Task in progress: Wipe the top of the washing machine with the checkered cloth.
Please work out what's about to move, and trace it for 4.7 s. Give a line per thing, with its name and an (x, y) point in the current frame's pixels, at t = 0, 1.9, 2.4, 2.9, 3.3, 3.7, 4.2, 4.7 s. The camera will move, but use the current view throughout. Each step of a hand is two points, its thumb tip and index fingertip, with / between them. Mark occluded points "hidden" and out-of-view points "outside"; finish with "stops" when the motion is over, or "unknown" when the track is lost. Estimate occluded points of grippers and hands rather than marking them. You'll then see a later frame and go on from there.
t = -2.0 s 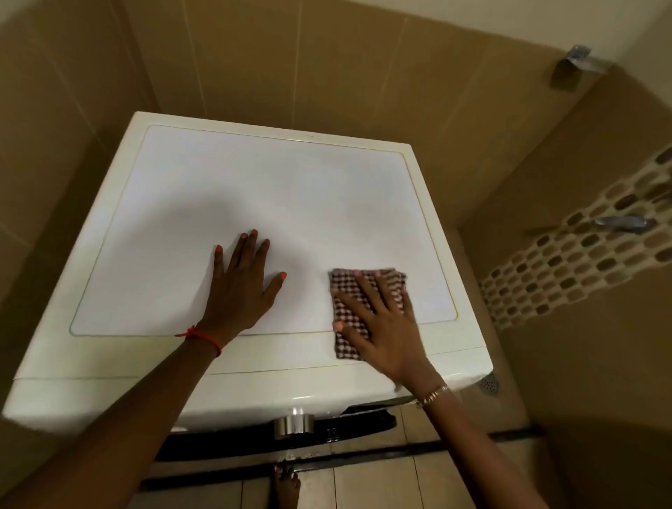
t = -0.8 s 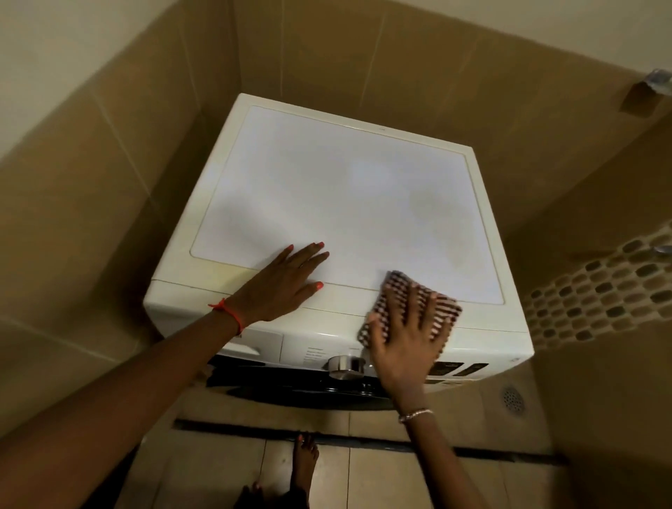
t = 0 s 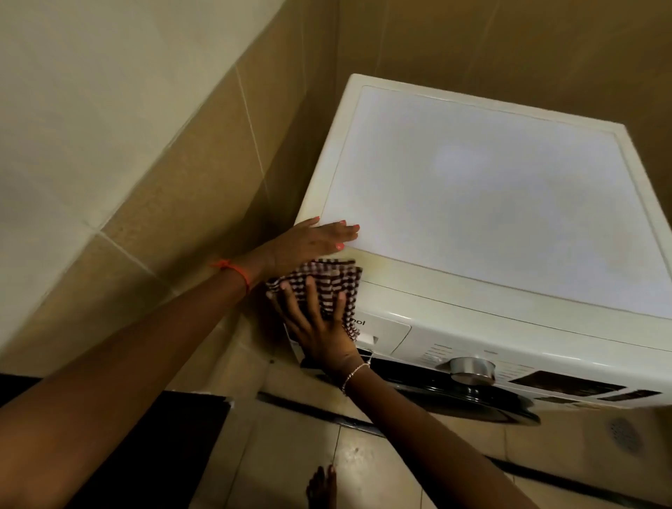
checkered cloth: (320, 294) hidden hidden (545, 390) outside (669, 388) (653, 386) (638, 384)
left hand: (342, 245)/(357, 230) (352, 308)/(374, 266) (354, 308)/(376, 265) (491, 344)/(515, 301) (576, 367)/(602, 345) (570, 371)/(600, 343) (575, 371)/(603, 343) (568, 349)/(601, 328)

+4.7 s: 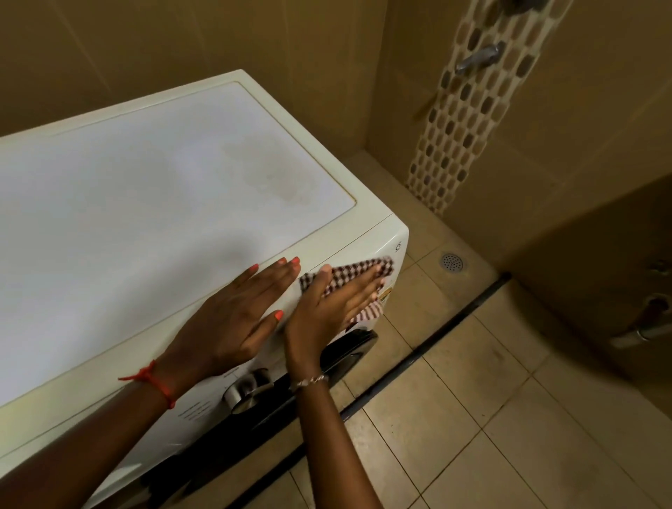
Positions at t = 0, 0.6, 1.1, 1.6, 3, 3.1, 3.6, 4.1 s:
checkered cloth: (352, 285) (411, 245) (359, 243) (244, 239) outside outside outside outside
left hand: (284, 309)/(299, 266) (291, 311)/(300, 266) (279, 297)/(288, 255) (179, 208)/(194, 199) outside outside outside outside
right hand: (330, 267)/(375, 264) (411, 239)/(388, 244) unknown

